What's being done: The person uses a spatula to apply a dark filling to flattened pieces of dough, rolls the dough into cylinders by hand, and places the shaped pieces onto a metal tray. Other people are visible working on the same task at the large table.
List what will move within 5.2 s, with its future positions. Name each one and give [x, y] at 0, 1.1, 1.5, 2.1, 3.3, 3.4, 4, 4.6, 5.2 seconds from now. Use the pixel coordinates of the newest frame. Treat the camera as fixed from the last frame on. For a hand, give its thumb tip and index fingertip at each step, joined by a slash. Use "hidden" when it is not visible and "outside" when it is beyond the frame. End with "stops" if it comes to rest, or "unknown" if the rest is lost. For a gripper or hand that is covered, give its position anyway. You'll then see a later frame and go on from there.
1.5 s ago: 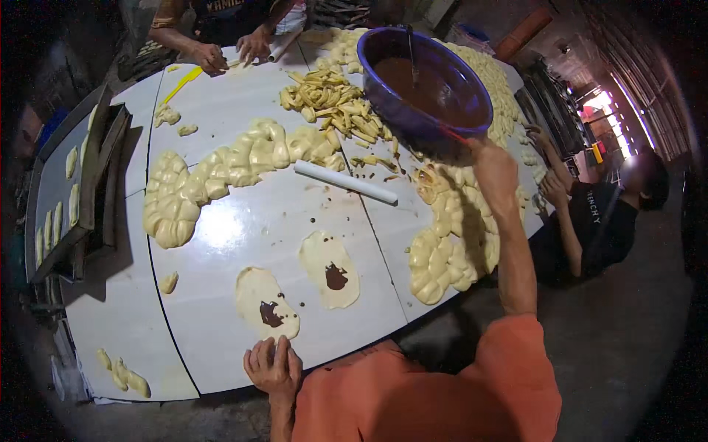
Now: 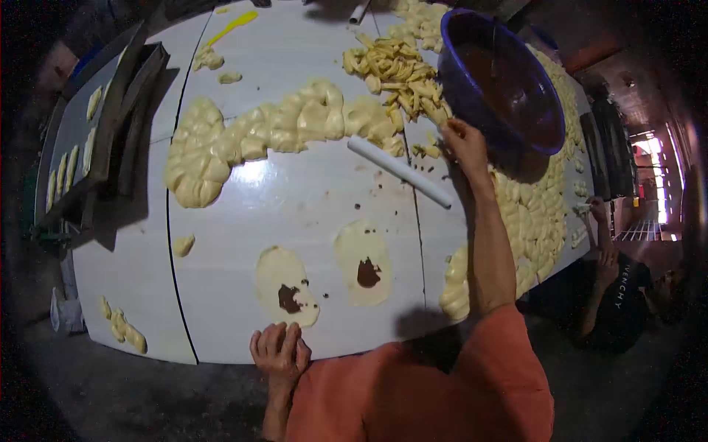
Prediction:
flattened dough with dark filling: [364, 263] [364, 263] [365, 260] [360, 255] [358, 243] [357, 242] [357, 231] [357, 230] [382, 267]
yellow banana strip: [445, 125] [367, 276] [368, 275] hidden hidden hidden hidden hidden hidden
left hand: [295, 339]/[293, 325] [352, 307]/[358, 297] [345, 286]/[344, 279] [347, 285]/[350, 270] [346, 259]/[342, 246] [347, 262]/[344, 249] [342, 246]/[344, 234] [341, 240]/[338, 232] [337, 300]/[333, 278]
right hand: [441, 128]/[446, 125] [386, 295]/[384, 280] [397, 271]/[397, 266] [384, 280]/[380, 263] [376, 241]/[378, 229] [375, 246]/[376, 233] [371, 236]/[368, 219] [368, 232]/[368, 218] [430, 151]/[432, 145]

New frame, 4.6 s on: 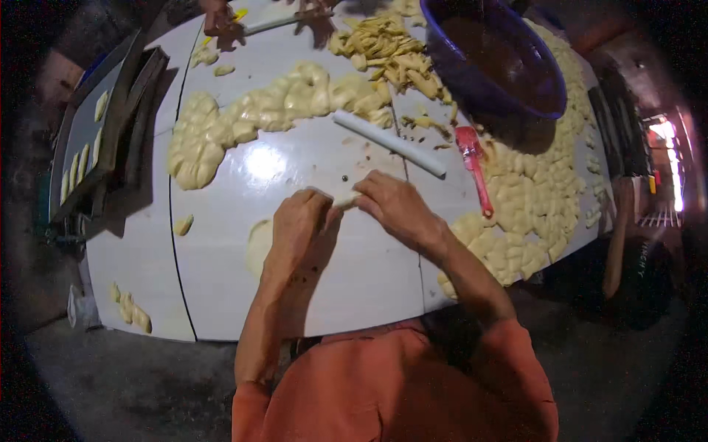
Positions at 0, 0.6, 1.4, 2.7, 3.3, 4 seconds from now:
flattened dough with dark filling: [346, 202] [371, 241] stops
flattened dough with dark filling: [261, 245] [261, 245] [261, 245] [261, 245] [270, 257] [271, 251]
yellow banana strip: hidden hidden [389, 142] [288, 275] hidden hidden
left hand: [333, 213]/[329, 206] [330, 275]/[324, 252] [265, 296]/[256, 284] [279, 291]/[272, 284] [263, 276]/[257, 269] [264, 268]/[260, 263]
right hand: [360, 205]/[360, 191] [423, 122]/[427, 117] [381, 137]/[382, 138] [305, 285]/[306, 269] [312, 264]/[310, 256] [306, 252]/[316, 248]

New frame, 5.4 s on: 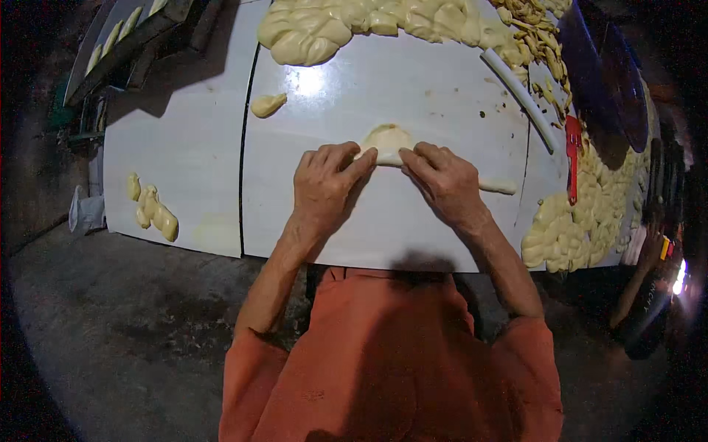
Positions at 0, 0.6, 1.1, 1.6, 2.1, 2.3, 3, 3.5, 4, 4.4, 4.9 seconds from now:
flattened dough with dark filling: [496, 186] [496, 186] [496, 186] [496, 186] [497, 189] [492, 187] [476, 174] [143, 31] outside outside outside
flattened dough with dark filling: [387, 149] [390, 136] [388, 125] [461, 141] [490, 175] [487, 174] [471, 160] [156, 22] outside outside outside
left hand: [363, 170]/[373, 152] [367, 146]/[371, 128] [367, 133]/[368, 111] [434, 148]/[435, 133] [469, 194]/[479, 170] [457, 193]/[475, 161] [439, 173]/[437, 154] [133, 63]/[131, 51] outside [115, 21]/[115, 20] [93, 54]/[93, 50]
right hand: [412, 166]/[410, 150] [412, 152]/[407, 127] [410, 137]/[408, 115] [484, 152]/[480, 136] [498, 197]/[502, 172] [498, 200]/[502, 174] [492, 177]/[491, 155] [188, 8]/outside outside outside outside

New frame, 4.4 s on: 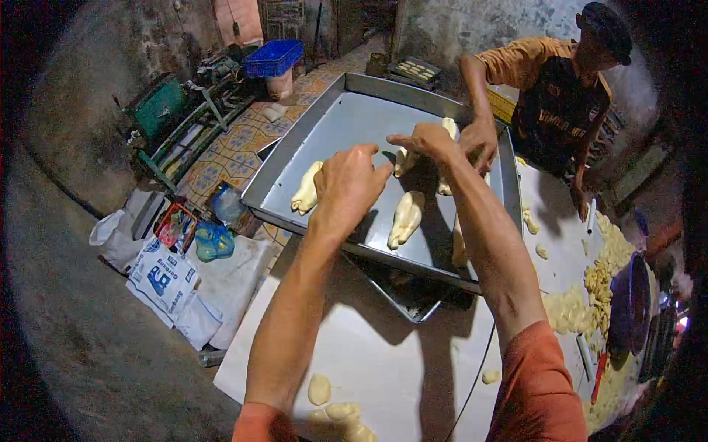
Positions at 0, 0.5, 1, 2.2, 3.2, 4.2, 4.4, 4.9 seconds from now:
flattened dough with dark filling: [409, 160] [414, 156] [420, 150] hidden hidden hidden hidden hidden
plain pale dough piece: [366, 439] [366, 439] [366, 439] [366, 439] [366, 439] [478, 437] [517, 426] [513, 416]
left hand: [391, 168]/[375, 154] [363, 194]/[344, 170] [327, 224]/[315, 192] outside/[309, 433] [319, 435]/[316, 423] [376, 423]/[382, 408] [392, 431]/[397, 408] [494, 441]/[509, 419]
right hand: [400, 143]/[419, 144] [399, 159]/[416, 143] [401, 154]/[411, 121] outside/[499, 429] [388, 441]/[404, 427] [472, 438]/[470, 430] [514, 426]/[514, 421] [500, 440]/[513, 414]

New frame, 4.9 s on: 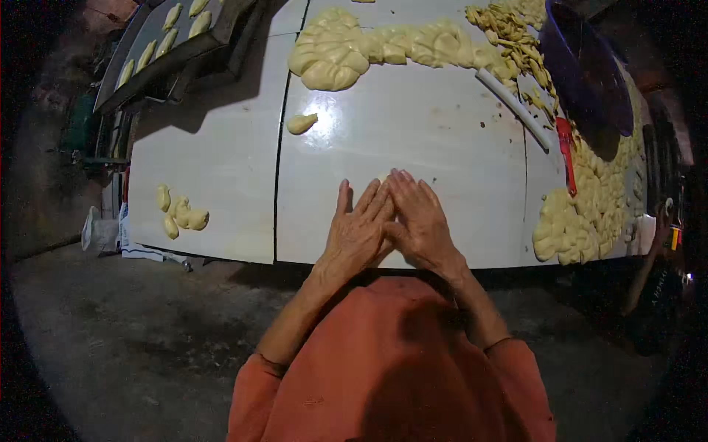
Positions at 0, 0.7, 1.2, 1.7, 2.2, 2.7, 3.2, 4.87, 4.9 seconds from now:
white rolling pin: [515, 107] [512, 103] [412, 187] [392, 140] [393, 179] [399, 225] [394, 138] [414, 102] [414, 102]
plain pale dough piece: [197, 219] [197, 219] [197, 219] [197, 219] [197, 219] [197, 219] [197, 219] [470, 191] [471, 190]
left hand: [392, 233]/[393, 192] [401, 246]/[384, 203] [387, 224]/[364, 181] [371, 115]/[355, 85] [375, 162]/[370, 126] [386, 241]/[370, 201] [373, 112]/[356, 82] [380, 212]/[377, 187] [413, 219]/[414, 192]
right hand: [381, 222]/[390, 182] [515, 123]/[524, 109] [432, 204]/[429, 175] [401, 125]/[411, 91] [407, 188]/[404, 152] [418, 237]/[413, 211] [413, 124]/[418, 97] [472, 195]/[475, 177] [471, 192]/[477, 170]

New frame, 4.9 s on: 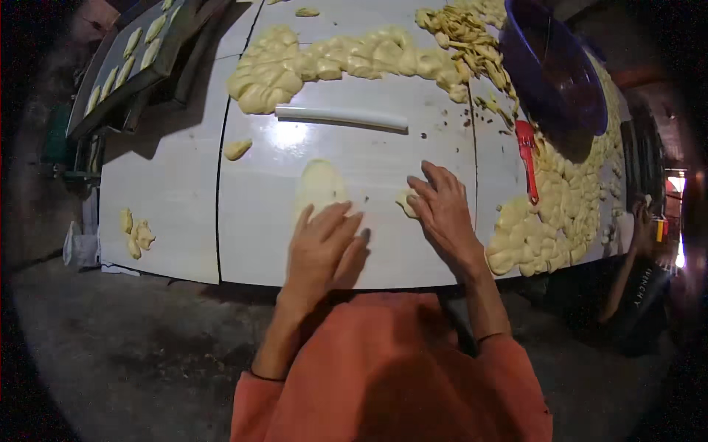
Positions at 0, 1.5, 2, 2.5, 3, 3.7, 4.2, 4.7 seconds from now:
white rolling pin: [343, 116] [406, 188] [408, 182] [413, 236] [409, 206] [425, 154] [468, 166] [468, 166]
left hand: [343, 237]/[341, 210] [383, 193]/[370, 160] [387, 164]/[387, 125] [399, 257]/[391, 220] [391, 202]/[378, 168] [373, 142]/[373, 110] [402, 197]/[390, 155] [404, 274]/[388, 230]
right hand: [409, 206]/[417, 182] [417, 180]/[421, 147] [424, 206]/[421, 166] [418, 258]/[419, 227] [422, 196]/[426, 165] [443, 180]/[445, 153] [398, 199]/[409, 161] [522, 170]/[531, 162]

